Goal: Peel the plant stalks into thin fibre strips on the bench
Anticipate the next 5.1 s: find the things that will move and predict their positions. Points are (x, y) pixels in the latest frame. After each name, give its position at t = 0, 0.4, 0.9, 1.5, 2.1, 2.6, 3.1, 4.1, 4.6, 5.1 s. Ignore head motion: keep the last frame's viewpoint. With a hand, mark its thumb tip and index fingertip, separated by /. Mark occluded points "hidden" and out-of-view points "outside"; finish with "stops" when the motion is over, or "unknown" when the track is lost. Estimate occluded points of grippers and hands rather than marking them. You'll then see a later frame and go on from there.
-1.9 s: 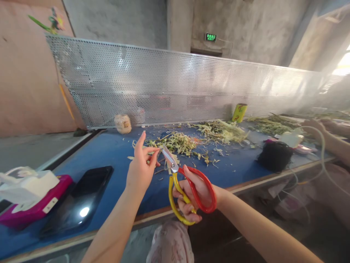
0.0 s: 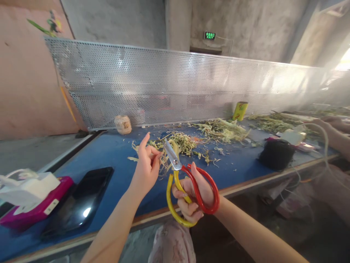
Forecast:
scissors with red and yellow handles: (185, 181) (187, 182) (191, 176) (193, 176) (196, 176) (204, 156) (224, 135) (226, 138) (226, 149) (232, 148)
stalk with long narrow leaves: (172, 147) (175, 147) (185, 147) (188, 149) (185, 148) (218, 168) (218, 168) (218, 168) (218, 168) (208, 165)
left hand: (160, 155)/(150, 134) (161, 156)/(152, 134) (163, 158)/(153, 135) (162, 155)/(146, 131) (161, 154)/(144, 131) (143, 147)/(125, 130) (109, 123)/(94, 109) unknown
right hand: (192, 162)/(185, 197) (195, 163)/(187, 198) (199, 158)/(190, 193) (199, 159)/(189, 193) (202, 158)/(195, 193) (209, 142)/(198, 167) (221, 123)/(213, 147) (224, 137)/(230, 144) (221, 145)/(229, 143) (209, 166)/(207, 163)

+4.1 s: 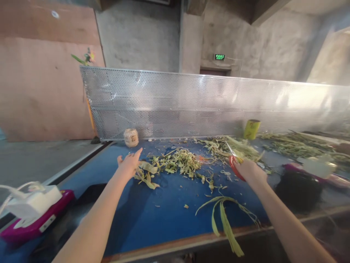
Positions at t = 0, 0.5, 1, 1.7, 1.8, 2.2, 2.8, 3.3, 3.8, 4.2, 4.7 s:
scissors with red and yellow handles: (235, 162) (234, 176) (241, 177) stops
stalk with long narrow leaves: (225, 213) (225, 213) (211, 197) (192, 195) (181, 195) stops
stalk with a broad pale leaf: (147, 167) (146, 167) (147, 166) (139, 162) (137, 163) (140, 166) (157, 171) (162, 183) (165, 186) (160, 187) (156, 187)
right hand: (232, 160)/(240, 169) (229, 170)/(239, 168) (214, 193)/(212, 190) (192, 186)/(189, 188) (179, 176)/(178, 176) (152, 161)/(151, 161) (160, 164)/(161, 170) (161, 162)/(162, 170) (162, 165)/(168, 173) (162, 167)/(165, 174) (163, 165)/(166, 171)

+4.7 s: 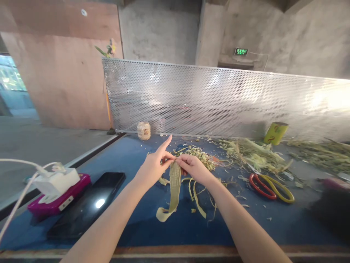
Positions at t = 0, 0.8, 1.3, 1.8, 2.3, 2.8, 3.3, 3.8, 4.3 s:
stalk with a broad pale leaf: (175, 185) (174, 182) (175, 188) (178, 185) (177, 186) (177, 180) (178, 181) (178, 182) (180, 178)
left hand: (173, 161)/(170, 136) (174, 163)/(171, 141) (175, 166)/(168, 149) (176, 163)/(169, 142) (176, 164)/(168, 145) (172, 155)/(157, 137) (175, 161)/(172, 143) stops

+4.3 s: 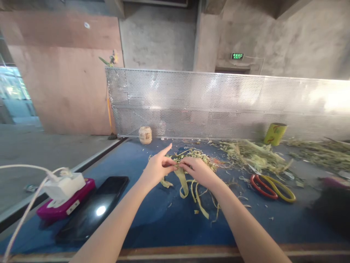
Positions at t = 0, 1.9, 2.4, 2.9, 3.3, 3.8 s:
scissors with red and yellow handles: (267, 186) (263, 186) (271, 177) (278, 157) (228, 224) (191, 204)
stalk with a broad pale leaf: (182, 180) (182, 171) (183, 164) (184, 163) (173, 148) (175, 149)
left hand: (177, 168)/(171, 144) (176, 162)/(176, 150) (176, 161)/(172, 147) (176, 160)/(171, 148) (170, 154)/(167, 149) (171, 156)/(169, 149)
right hand: (181, 165)/(182, 171) (272, 186)/(266, 184) (280, 178)/(278, 175) (262, 149)/(265, 161) (218, 207)/(228, 209) (185, 198)/(205, 195)

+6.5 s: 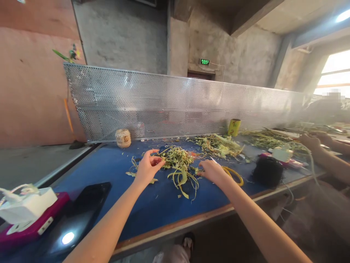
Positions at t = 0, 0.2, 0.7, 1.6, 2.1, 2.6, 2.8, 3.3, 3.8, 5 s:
stalk with a broad pale leaf: (164, 160) (165, 161) (166, 161) (151, 151) (149, 153) (153, 154) (157, 154) (160, 154) stops
left hand: (166, 162)/(160, 152) (167, 163)/(162, 153) (166, 163)/(164, 153) (153, 152)/(150, 144) (148, 154)/(147, 144) (152, 156)/(154, 146) (154, 155)/(153, 144) (160, 155)/(154, 147) stops
right hand: (200, 173)/(200, 168) (203, 175)/(202, 171) (204, 163)/(205, 160) (195, 176)/(190, 176) (159, 166)/(164, 164) (157, 166)/(156, 163) (158, 157)/(160, 152) (164, 161)/(159, 154) (164, 160)/(160, 154) (163, 155)/(163, 153)

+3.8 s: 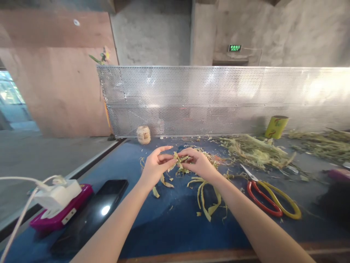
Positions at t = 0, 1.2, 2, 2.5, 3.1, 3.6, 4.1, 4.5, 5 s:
left hand: (176, 159)/(171, 148) (175, 160)/(171, 147) (172, 155)/(145, 135) (175, 157)/(159, 143) (176, 158)/(161, 139) (176, 158)/(167, 139) (177, 162)/(164, 136) (175, 157)/(154, 138) (175, 155)/(152, 141)
right hand: (181, 164)/(176, 157) (179, 159)/(180, 156) (177, 164)/(175, 161) (176, 165)/(175, 164) (179, 162)/(177, 164) (178, 162)/(176, 161) (180, 158)/(179, 164) (180, 158)/(184, 168) (175, 162)/(175, 163)

